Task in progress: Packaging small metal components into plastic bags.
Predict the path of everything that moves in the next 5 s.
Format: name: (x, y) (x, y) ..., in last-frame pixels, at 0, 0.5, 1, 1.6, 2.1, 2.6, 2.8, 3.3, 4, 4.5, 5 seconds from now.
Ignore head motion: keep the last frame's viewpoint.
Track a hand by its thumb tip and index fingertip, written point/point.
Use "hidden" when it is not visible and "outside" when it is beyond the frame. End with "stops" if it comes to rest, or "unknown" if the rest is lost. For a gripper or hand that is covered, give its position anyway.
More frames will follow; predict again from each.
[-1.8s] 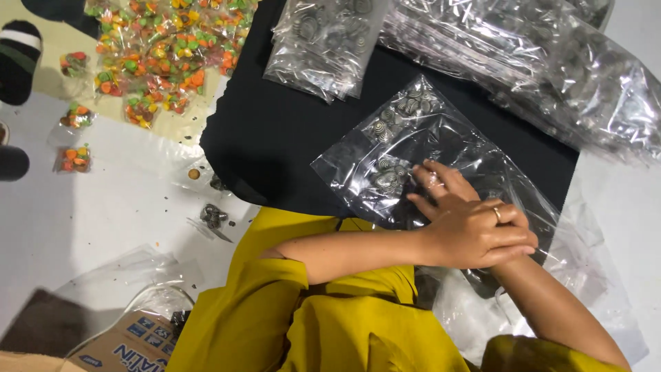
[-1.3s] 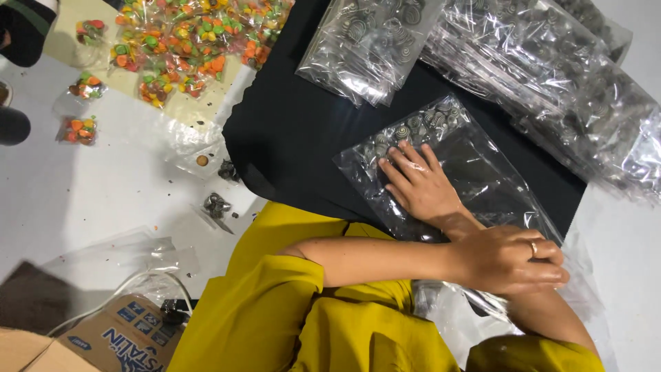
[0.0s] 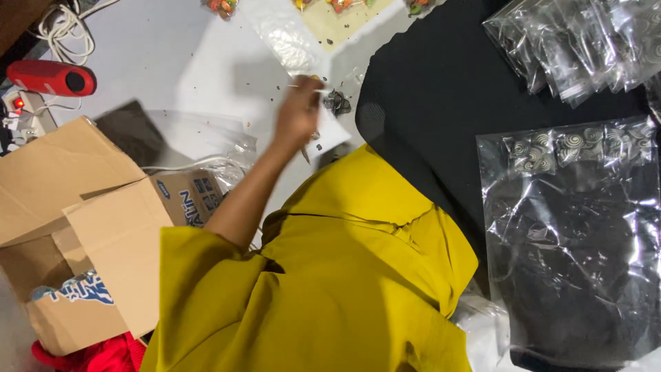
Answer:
large clear plastic bag: (573, 243) (573, 243) (573, 243) (573, 243) (573, 243) (573, 243) (573, 243) (573, 243) (573, 242) (581, 246) (613, 259)
small packet of spiral metal pieces: (310, 132) (302, 127) (395, 227) (452, 239) (449, 234) (428, 226) (436, 225) (437, 221) outside outside (532, 245)
left hand: (324, 100)/(326, 93) (289, 132)/(286, 95) (385, 232)/(444, 224) (481, 246)/(496, 222) (479, 238)/(489, 221) (474, 220)/(481, 217) (467, 219)/(474, 214) (461, 248)/(470, 227) (547, 323)/(553, 313) (572, 328)/(569, 325) (620, 367)/(634, 371)

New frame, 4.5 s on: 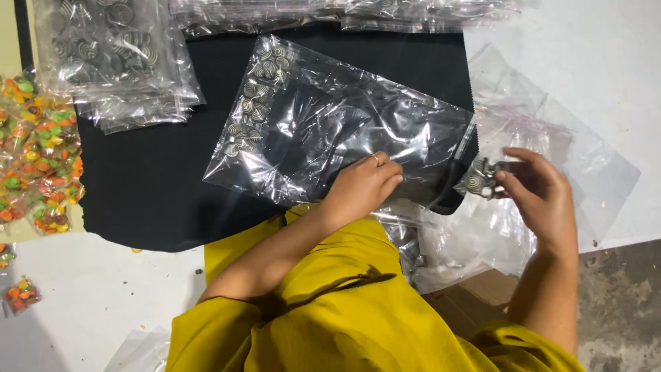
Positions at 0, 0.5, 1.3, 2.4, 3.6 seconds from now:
large clear plastic bag: (341, 129) (329, 135) (304, 157) (308, 165) (298, 169)
small packet of spiral metal pieces: (482, 179) (354, 143) (283, 144) (238, 174) (247, 174)
left hand: (397, 178)/(396, 176) (404, 185)/(408, 179) (326, 220)/(323, 200) (225, 205)/(189, 175) (233, 206)/(188, 174)
right hand: (496, 175)/(500, 154) (362, 148)/(355, 124) (263, 137)/(258, 127) (232, 176)/(217, 170) (254, 184)/(223, 178)

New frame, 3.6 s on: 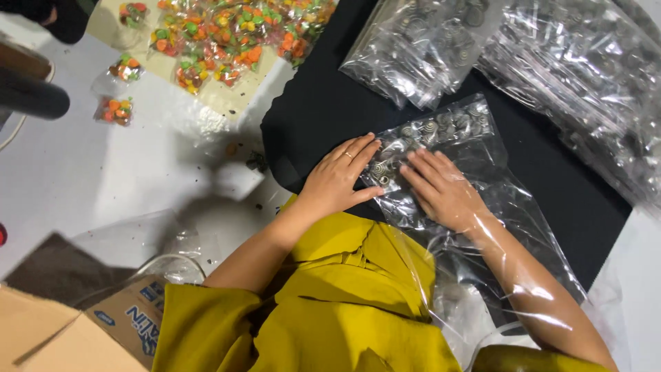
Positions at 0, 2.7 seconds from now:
large clear plastic bag: (470, 212) (465, 192)
right hand: (411, 190)/(399, 168) (347, 269)/(339, 247)

